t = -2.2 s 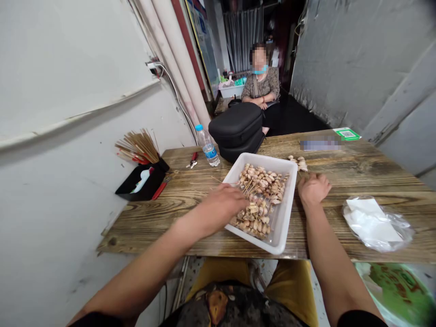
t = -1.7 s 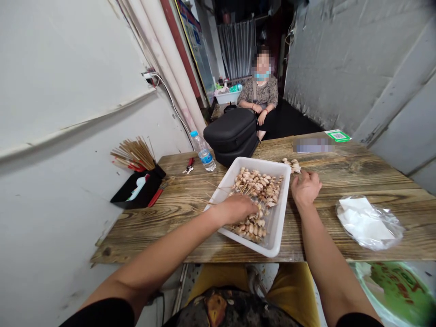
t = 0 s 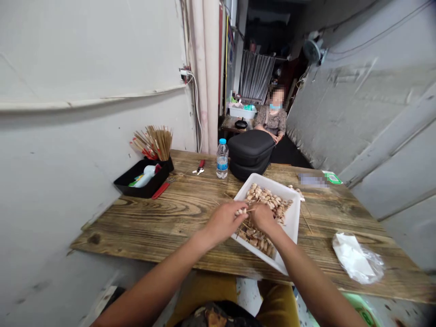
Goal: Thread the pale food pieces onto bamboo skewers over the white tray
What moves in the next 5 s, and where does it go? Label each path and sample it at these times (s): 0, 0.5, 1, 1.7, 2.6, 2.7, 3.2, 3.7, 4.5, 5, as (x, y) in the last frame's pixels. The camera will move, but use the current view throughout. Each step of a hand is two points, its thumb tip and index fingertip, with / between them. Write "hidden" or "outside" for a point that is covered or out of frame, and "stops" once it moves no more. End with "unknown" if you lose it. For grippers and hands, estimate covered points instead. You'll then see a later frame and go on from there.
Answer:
bamboo skewer with pale food pieces: (243, 212) (312, 220) (313, 228) (308, 236) (323, 252) (320, 252) (265, 282) (295, 251) (298, 221) (295, 220)
left hand: (246, 215)/(249, 210) (269, 229)/(269, 230) (288, 234)/(287, 224) (311, 224)/(308, 217) (278, 234)/(278, 236) (283, 234)/(284, 234) unknown
right hand: (251, 211)/(251, 213) (331, 225)/(323, 223) (331, 240)/(326, 238) (306, 248)/(306, 234) (309, 253)/(311, 256) (305, 252)/(305, 254) (263, 298)/(259, 291) (303, 266)/(296, 265) (290, 221)/(291, 228) (289, 219)/(286, 231)

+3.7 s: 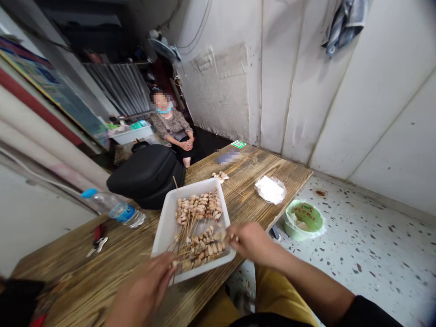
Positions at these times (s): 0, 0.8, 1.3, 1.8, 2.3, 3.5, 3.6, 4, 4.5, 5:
bamboo skewer with pale food pieces: (221, 236) (206, 211) (201, 214) (197, 224) (195, 232) stops
pale food piece: hidden hidden (204, 220) (200, 218) (195, 217) (195, 217) (195, 217) stops
left hand: (176, 272)/(183, 262) (187, 253)/(195, 247) (205, 225)/(209, 215) (200, 220)/(202, 213) (193, 219)/(194, 213) (194, 220)/(194, 212) (194, 221)/(195, 214) (188, 216)/(190, 217) stops
right hand: (231, 242)/(228, 246) (204, 216)/(213, 217) (198, 218)/(209, 225) (199, 218)/(205, 219) (204, 233)/(208, 231) (203, 232)/(208, 235) stops

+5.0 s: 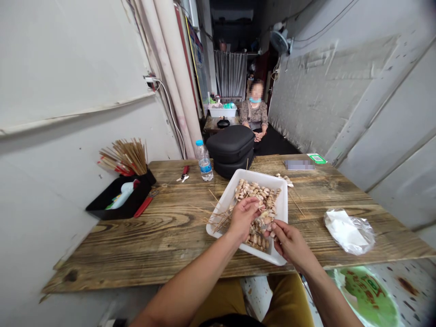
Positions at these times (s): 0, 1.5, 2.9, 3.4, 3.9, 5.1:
bamboo skewer with pale food pieces: (266, 219) (271, 213) (282, 174) (284, 177) (288, 180) (288, 180)
left hand: (261, 203)/(257, 200) (267, 208)/(266, 205) (262, 235)/(264, 229) (262, 233)/(263, 224) (260, 226)/(260, 226) (231, 205)/(233, 202)
right hand: (269, 224)/(267, 230) (276, 219)/(273, 223) (285, 177)/(284, 175) unknown

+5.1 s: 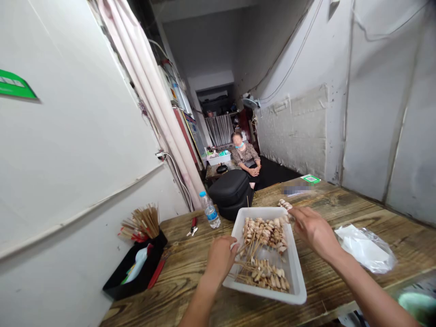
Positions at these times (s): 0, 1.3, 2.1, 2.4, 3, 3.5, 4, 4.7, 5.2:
bamboo skewer with pale food pieces: (236, 247) (248, 227) (218, 225) (207, 224) (191, 236) (211, 236) (230, 242) (175, 263) (199, 284)
bare bamboo skewer: hidden hidden hidden hidden hidden (265, 239) (253, 279) (252, 270) (249, 272)
left hand: (237, 245)/(239, 242) (253, 229)/(249, 224) (225, 229)/(223, 221) (219, 225)/(214, 218) (209, 231)/(204, 225) (227, 235)/(223, 230) (243, 246)/(237, 240) (189, 252)/(187, 252) (199, 289)/(203, 277)
right hand: (297, 223)/(287, 213) (256, 238)/(256, 241) (247, 248)/(244, 250) (245, 250)/(245, 253) (248, 226)/(246, 226) (256, 224)/(249, 223) (243, 243)/(243, 246) (238, 242)/(234, 233) (247, 259)/(241, 264)

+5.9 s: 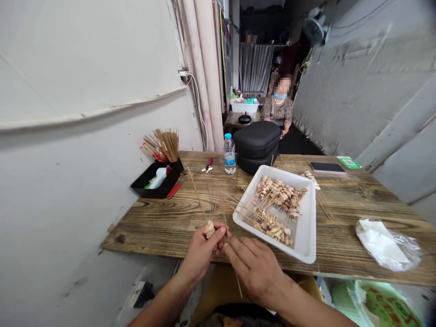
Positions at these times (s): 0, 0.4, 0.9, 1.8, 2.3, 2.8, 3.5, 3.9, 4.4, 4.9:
bamboo skewer with pale food pieces: (209, 229) (201, 221) (205, 202) (211, 194) (221, 204) (211, 201) (198, 198) (226, 185) (263, 177) (299, 192)
bare bamboo skewer: (232, 254) (212, 226) (221, 203) stops
bare bamboo skewer: hidden hidden (253, 202) (263, 188) (254, 176) hidden hidden hidden hidden hidden
pale food piece: hidden hidden hidden hidden hidden hidden hidden hidden (278, 181) (314, 195)
left hand: (228, 229)/(226, 231) (218, 219)/(216, 218) (214, 203)/(212, 204) (227, 195)/(222, 189) (233, 207)/(231, 204) unknown
right hand: (234, 263)/(220, 248) (229, 251)/(219, 240) (255, 199)/(255, 202) (258, 183)/(258, 190) (241, 191)/(238, 196) (265, 182)/(263, 182) (261, 187)/(262, 184) (259, 188)/(261, 186) (281, 181)/(277, 178) (320, 197)/(315, 193)

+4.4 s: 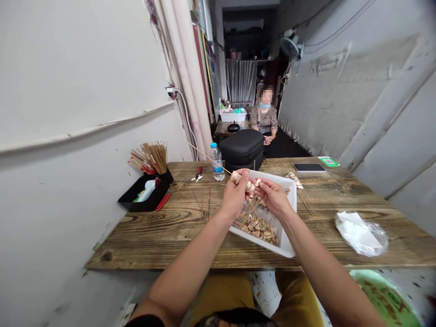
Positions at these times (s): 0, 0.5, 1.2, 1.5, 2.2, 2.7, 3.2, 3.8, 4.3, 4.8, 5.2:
bamboo skewer with pale food pieces: (240, 180) (275, 191) (278, 201) (280, 206) (293, 219) (296, 218) (297, 218) (297, 216) (294, 213) (291, 207) (280, 201)
pale food piece: (258, 183) (287, 192) hidden hidden hidden hidden hidden hidden hidden hidden hidden
pale food piece: hidden hidden hidden hidden (275, 194) (278, 194) (279, 192) (281, 192) (284, 198) (284, 197) hidden
left hand: (250, 170)/(250, 171) (286, 201)/(282, 196) (276, 211)/(275, 207) (272, 213)/(273, 208) (275, 192)/(280, 192) (280, 189)/(283, 192) (279, 189)/(280, 186) (280, 189)/(277, 182) (286, 196)/(282, 192) (294, 205)/(289, 196) (283, 197)/(276, 187)
right hand: (259, 182)/(257, 180) (291, 193)/(288, 190) (279, 206)/(270, 193) (282, 214)/(276, 206) (300, 229)/(297, 219) (302, 229)/(300, 219) (303, 230)/(301, 219) (304, 228)/(302, 216) (302, 226)/(302, 215) (302, 228)/(303, 211) (308, 238)/(301, 233)

